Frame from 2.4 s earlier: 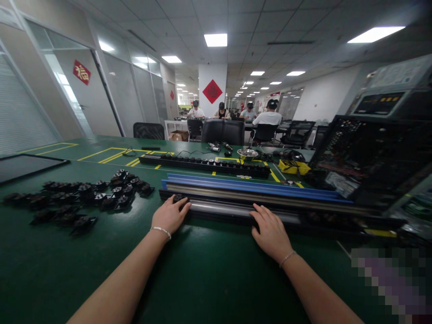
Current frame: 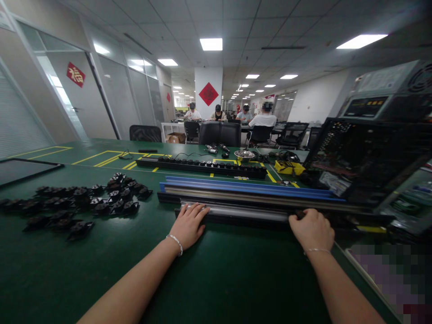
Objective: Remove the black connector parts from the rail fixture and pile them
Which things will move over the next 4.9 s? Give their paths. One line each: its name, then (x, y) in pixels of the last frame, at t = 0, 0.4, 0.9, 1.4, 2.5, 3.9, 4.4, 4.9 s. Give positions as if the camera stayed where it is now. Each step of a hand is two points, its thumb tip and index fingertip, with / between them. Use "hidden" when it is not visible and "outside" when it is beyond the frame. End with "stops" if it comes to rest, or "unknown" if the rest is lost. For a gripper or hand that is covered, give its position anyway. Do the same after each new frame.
black connector part: (300, 215) (296, 215) (289, 215) (284, 215) (261, 212) (243, 210) (234, 210) (233, 210)
left hand: (202, 225)/(210, 209) (202, 225)/(210, 209) (202, 225)/(209, 209) (201, 225)/(210, 210) (202, 225)/(209, 209) (204, 225)/(212, 208) (218, 233)/(228, 218) (235, 232)/(243, 212)
right hand: (296, 215)/(304, 213) (293, 214)/(300, 213) (286, 214)/(291, 214) (281, 214)/(283, 214) (270, 219)/(265, 211) (252, 228)/(246, 216) (244, 232)/(238, 217) (248, 231)/(241, 209)

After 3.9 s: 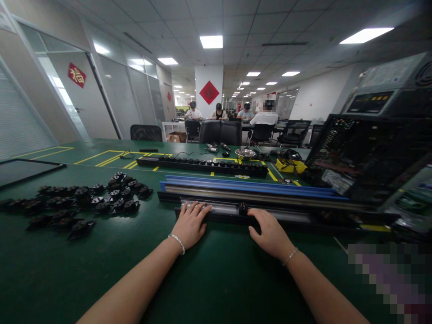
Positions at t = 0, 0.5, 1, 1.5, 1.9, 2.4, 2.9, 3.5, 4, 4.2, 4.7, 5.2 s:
black connector part: (243, 209) (234, 208) (234, 208) (230, 208) (226, 207) (217, 205) (208, 204) (195, 202) (189, 201) (186, 201) (184, 201) (177, 200)
left hand: (204, 224)/(212, 207) (219, 231)/(228, 216) (235, 231)/(244, 210) (233, 221)/(236, 210) (229, 222)/(233, 209) (219, 220)/(225, 208) (208, 220)/(214, 207) (195, 219)/(202, 206) (189, 218)/(195, 205) (185, 218)/(192, 204) (183, 219)/(191, 203) (177, 216)/(184, 200)
right hand: (252, 226)/(247, 215) (245, 230)/(239, 215) (248, 229)/(241, 208) (251, 227)/(244, 211) stops

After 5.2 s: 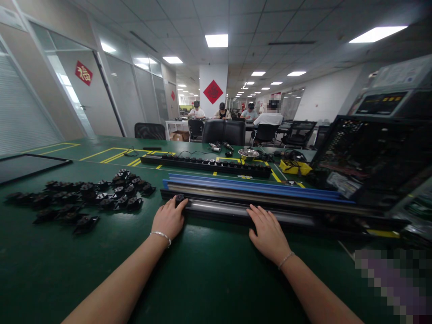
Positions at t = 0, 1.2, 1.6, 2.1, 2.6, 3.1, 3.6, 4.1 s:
black connector part: (180, 198) (133, 202) stops
black connector part: hidden hidden hidden (324, 218) (319, 217) (314, 216) (305, 215) (299, 214)
left hand: (179, 214)/(186, 199) (147, 205)/(141, 200) (169, 200)/(166, 188) (196, 223)/(201, 208) stops
right hand: (254, 228)/(247, 210) (254, 228)/(248, 211) (267, 214)/(266, 206) (318, 219)/(331, 214) unknown

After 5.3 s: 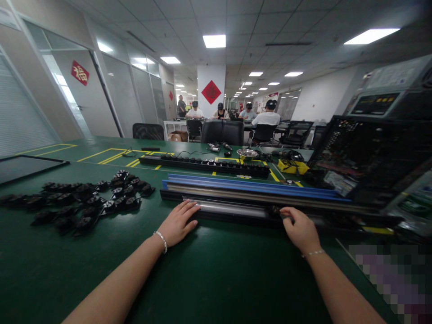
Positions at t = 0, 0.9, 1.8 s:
black connector part: (276, 212) (257, 209) (246, 209)
right hand: (287, 218)/(280, 213) (271, 221)/(260, 211) (261, 223)/(250, 209)

